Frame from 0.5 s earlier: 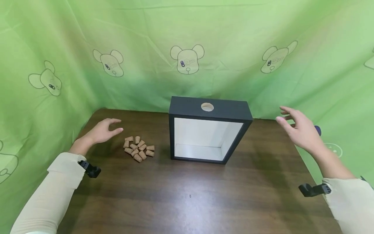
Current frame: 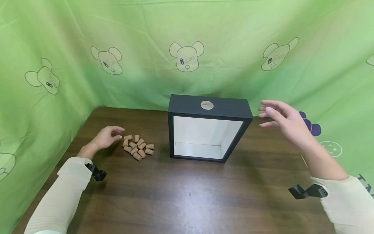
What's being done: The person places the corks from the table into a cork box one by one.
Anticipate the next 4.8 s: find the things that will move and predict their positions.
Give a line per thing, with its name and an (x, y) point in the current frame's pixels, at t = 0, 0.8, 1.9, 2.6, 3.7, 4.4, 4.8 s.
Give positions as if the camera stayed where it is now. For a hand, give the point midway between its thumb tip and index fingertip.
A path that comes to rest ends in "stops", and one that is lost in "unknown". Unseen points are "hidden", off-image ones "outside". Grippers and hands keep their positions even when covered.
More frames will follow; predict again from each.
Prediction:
brown cork: (129, 137) (128, 136) (127, 133) (126, 127) (144, 107) (157, 96) (169, 92)
left hand: (133, 133) (140, 134) (137, 132) (137, 126) (155, 106) (170, 94) (182, 91)
right hand: (272, 106) (255, 104) stops

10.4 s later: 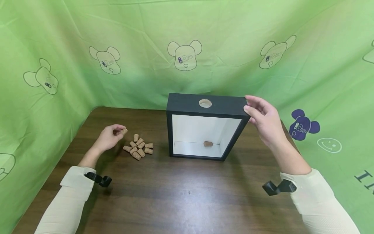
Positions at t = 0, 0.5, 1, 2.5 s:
brown cork: (123, 131) (127, 123) (134, 115) (183, 91)
left hand: (134, 131) (140, 121) (147, 113) (197, 90)

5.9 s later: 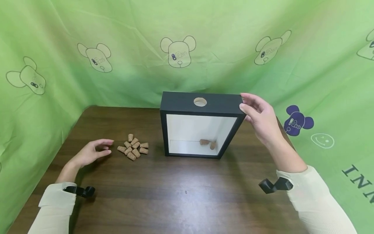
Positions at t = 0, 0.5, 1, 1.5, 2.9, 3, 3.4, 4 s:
brown cork: (122, 149) (122, 149) (122, 149) (121, 150) (121, 127) (123, 123) (129, 111) (147, 96)
left hand: (122, 146) (129, 148) (133, 150) (131, 150) (134, 127) (136, 124) (143, 111) (162, 97)

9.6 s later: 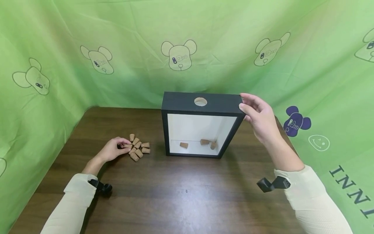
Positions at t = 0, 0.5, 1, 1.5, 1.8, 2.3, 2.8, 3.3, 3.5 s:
brown cork: (127, 146) (125, 145) (122, 141) (122, 134) (124, 127) (130, 116) (138, 101) (146, 88) (155, 86)
left hand: (140, 147) (138, 146) (136, 142) (137, 134) (140, 127) (147, 117) (151, 101) (159, 89) (168, 88)

